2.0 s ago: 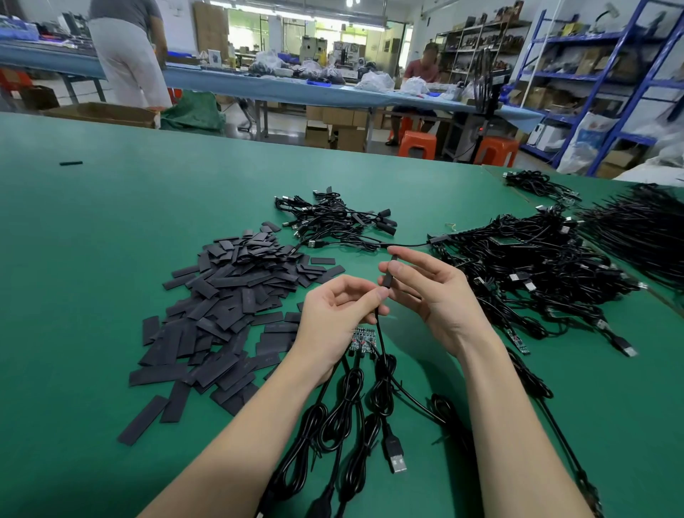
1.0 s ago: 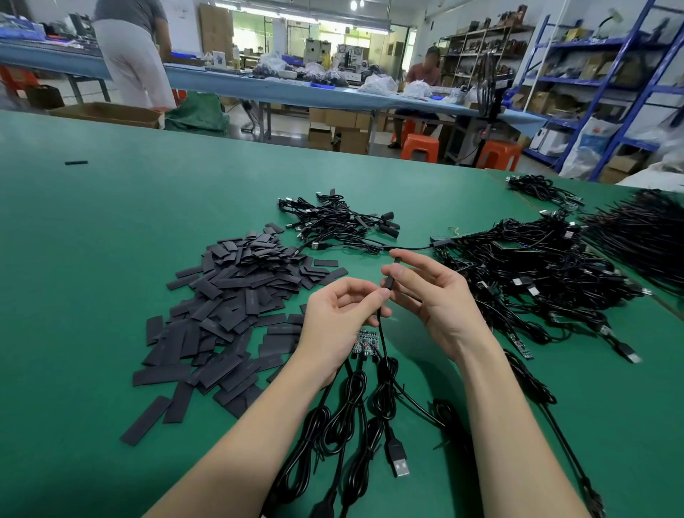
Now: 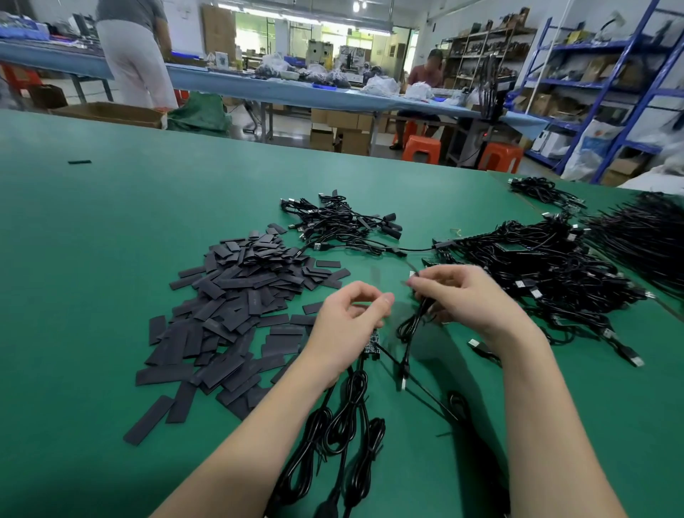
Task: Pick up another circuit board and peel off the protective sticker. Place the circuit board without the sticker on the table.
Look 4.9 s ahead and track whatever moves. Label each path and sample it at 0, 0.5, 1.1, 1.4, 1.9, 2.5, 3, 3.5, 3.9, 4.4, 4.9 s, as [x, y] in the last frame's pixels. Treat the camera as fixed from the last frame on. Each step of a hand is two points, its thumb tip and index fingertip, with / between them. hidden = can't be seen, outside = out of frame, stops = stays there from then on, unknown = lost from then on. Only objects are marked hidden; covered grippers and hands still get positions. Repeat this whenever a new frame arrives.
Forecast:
coiled black USB cable with circuit board: [411, 324] [402, 255] hidden hidden hidden hidden hidden hidden hidden hidden hidden
coiled black USB cable with circuit board: [460, 413] [460, 413] [460, 413] [460, 413] [460, 413] [460, 413] [460, 413] [447, 391] [439, 384] [437, 389] [440, 392]
coiled black USB cable with circuit board: [346, 412] [346, 412] [346, 412] [346, 412] [346, 412] [346, 412] [346, 412] [365, 368] [362, 367] [362, 372] [363, 375]
pair of black USB cables on joined circuit boards: [335, 455] [335, 455] [335, 455] [335, 455] [335, 455] [335, 455] [335, 455] [349, 411] [349, 411] [347, 417] [346, 420]
flat black heat-shrink sleeve: [402, 227] [437, 194] hidden hidden hidden hidden hidden hidden hidden hidden hidden
left hand: [389, 297]/[384, 305] [384, 279]/[376, 300] [389, 289]/[387, 313] [375, 282]/[381, 310] [386, 290]/[394, 316] [364, 286]/[376, 308] [352, 282]/[365, 306] [376, 282]/[371, 279] [373, 283]/[375, 278] [375, 283]/[381, 279] [380, 288]/[387, 287]
right hand: [411, 281]/[410, 286] [421, 235]/[419, 240] [352, 251]/[343, 251] [325, 246]/[326, 220] [328, 239]/[326, 205] [372, 279]/[362, 276] [365, 345]/[379, 343] [382, 283]/[382, 273] [372, 273]/[380, 275] [380, 277]/[376, 277] [382, 281]/[378, 282]

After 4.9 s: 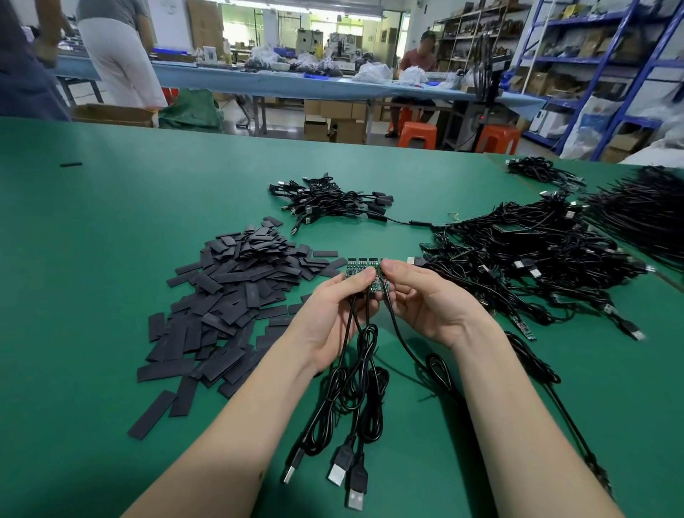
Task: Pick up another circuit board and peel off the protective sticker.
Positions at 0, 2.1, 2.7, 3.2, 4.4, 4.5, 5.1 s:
coiled black USB cable with circuit board: [440, 374] [409, 362] [407, 368] [410, 368] [404, 369] stops
flat black heat-shrink sleeve: hidden [327, 245] [388, 246] [400, 243] [397, 252] [398, 256] [390, 250]
left hand: [377, 274]/[384, 273] [377, 288]/[380, 278] [371, 277]/[375, 279] [369, 277]/[374, 284] [370, 278]/[368, 291] [370, 278]/[368, 290] [366, 272]/[362, 284]
right hand: [378, 267]/[374, 268] [325, 226]/[319, 240] [385, 242]/[383, 241] [397, 244]/[396, 238] [398, 254]/[392, 251] [399, 256]/[391, 254] [386, 254]/[384, 245]

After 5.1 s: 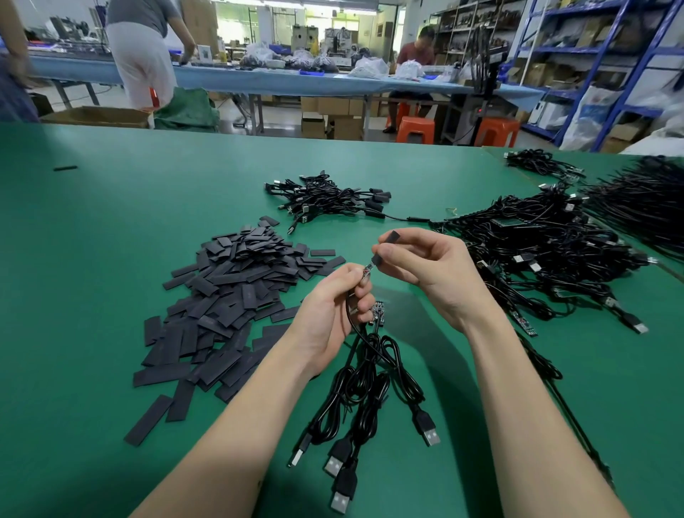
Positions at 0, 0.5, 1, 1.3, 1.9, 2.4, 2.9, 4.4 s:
flat black heat-shrink sleeve: [386, 248] [380, 257] [394, 256] [396, 259] [394, 258] [394, 265] [391, 260] [369, 249]
left hand: [362, 271]/[359, 282] [364, 271]/[367, 279] [378, 281]/[377, 277] [383, 285]/[382, 282] [382, 284]/[380, 283] [382, 287]/[366, 282] [383, 288]/[373, 288] [373, 274]/[354, 274]
right hand: [382, 252]/[380, 243] [374, 262]/[374, 254] [392, 252]/[386, 259] [394, 255]/[387, 264] [390, 266]/[383, 260] [387, 278]/[380, 274] [387, 262]/[382, 238] [366, 320]/[367, 320]

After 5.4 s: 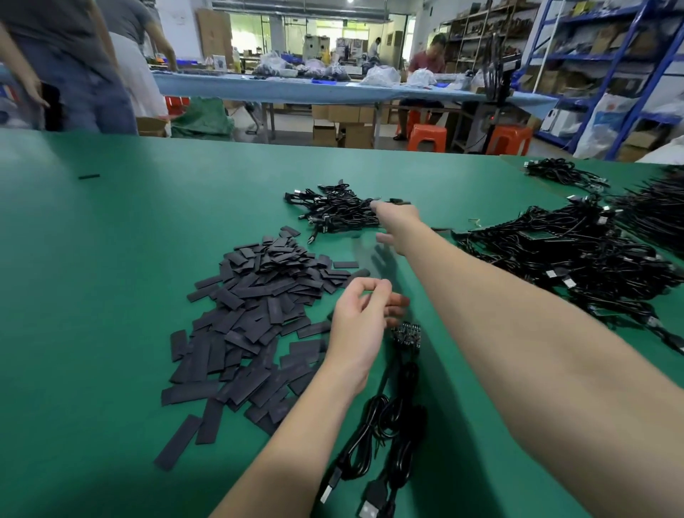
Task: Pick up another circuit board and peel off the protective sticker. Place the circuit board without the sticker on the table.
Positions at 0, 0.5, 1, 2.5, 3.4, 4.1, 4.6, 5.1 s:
coiled black USB cable with circuit board: [372, 279] [349, 235] stops
coiled black USB cable with circuit board: [400, 395] [400, 395] [400, 395] [394, 384] [411, 369] [407, 370] [404, 371] [396, 361]
left hand: [385, 282]/[391, 290] [387, 286]/[393, 295] [384, 280]/[386, 287] [393, 284]/[403, 283] [424, 302]/[411, 303] unknown
right hand: [371, 205]/[384, 216] [396, 291]/[393, 297] [392, 335]/[405, 322] [397, 284]/[398, 283] [403, 282]/[407, 278] [341, 317]/[329, 305] [374, 252]/[376, 253] [424, 249]/[425, 244]

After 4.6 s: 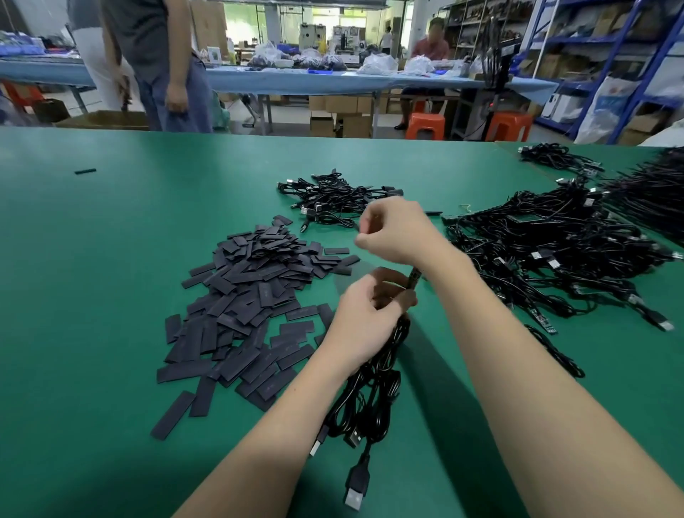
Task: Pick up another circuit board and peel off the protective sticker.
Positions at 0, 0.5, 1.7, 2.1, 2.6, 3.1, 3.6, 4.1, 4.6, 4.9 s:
coiled black USB cable with circuit board: [387, 347] [378, 337] [368, 336] [367, 337] [367, 341] [367, 342] [371, 339] stops
flat black heat-shrink sleeve: hidden [410, 236] [414, 241] [413, 242] [422, 253] [424, 257] [415, 259] [407, 264] stops
left hand: [411, 295]/[410, 287] [394, 278]/[396, 278] [386, 274]/[395, 274] [391, 275]/[401, 274] [396, 283]/[406, 279] [393, 282]/[403, 280] [397, 284]/[392, 276] [397, 285]/[390, 279] [399, 283]/[389, 282] [400, 291]/[396, 287]
right hand: [361, 236]/[363, 237] [409, 233]/[410, 227] [408, 241]/[403, 243] [406, 242]/[403, 243] [419, 252]/[410, 253] [420, 264]/[411, 256] [413, 262]/[406, 263] [402, 269]/[396, 269] stops

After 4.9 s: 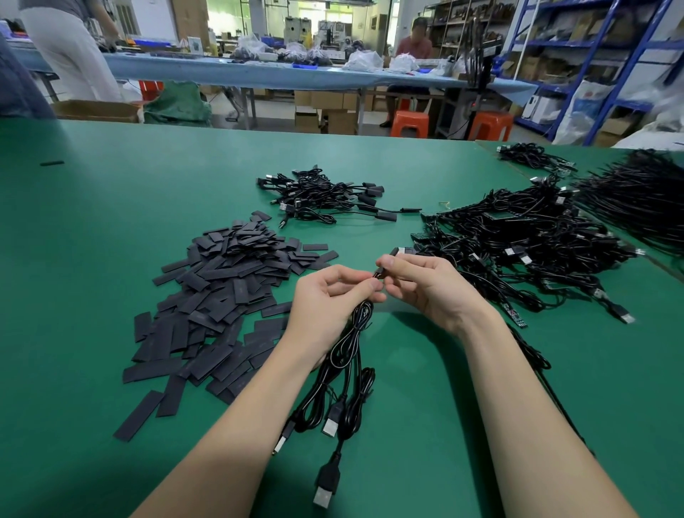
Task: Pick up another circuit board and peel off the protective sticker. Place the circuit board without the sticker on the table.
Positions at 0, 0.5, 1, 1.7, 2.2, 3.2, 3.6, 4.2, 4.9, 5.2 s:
coiled black USB cable with circuit board: [349, 335] [350, 336] [345, 326] [347, 326] [346, 325] [347, 326] [348, 327] [363, 279] [350, 184] [353, 195]
flat black heat-shrink sleeve: [387, 262] [383, 266] [367, 254] [369, 253] [364, 250] [364, 252] [366, 254] [393, 230] [385, 187] hidden
left hand: [376, 286]/[371, 282] [372, 287]/[364, 288] [363, 274]/[355, 276] [365, 274]/[355, 277] [362, 272]/[355, 276] [362, 273]/[354, 277] [363, 274]/[354, 277] [373, 286]/[375, 274] [347, 184]/[352, 172] [355, 209]/[354, 196]
right hand: [382, 263]/[377, 266] [377, 272]/[371, 276] [363, 257]/[365, 236] [365, 255]/[368, 233] [359, 253]/[362, 232] [362, 245]/[360, 229] [362, 247]/[363, 234] [402, 216]/[400, 219] [363, 251]/[349, 273] [362, 254]/[350, 276]

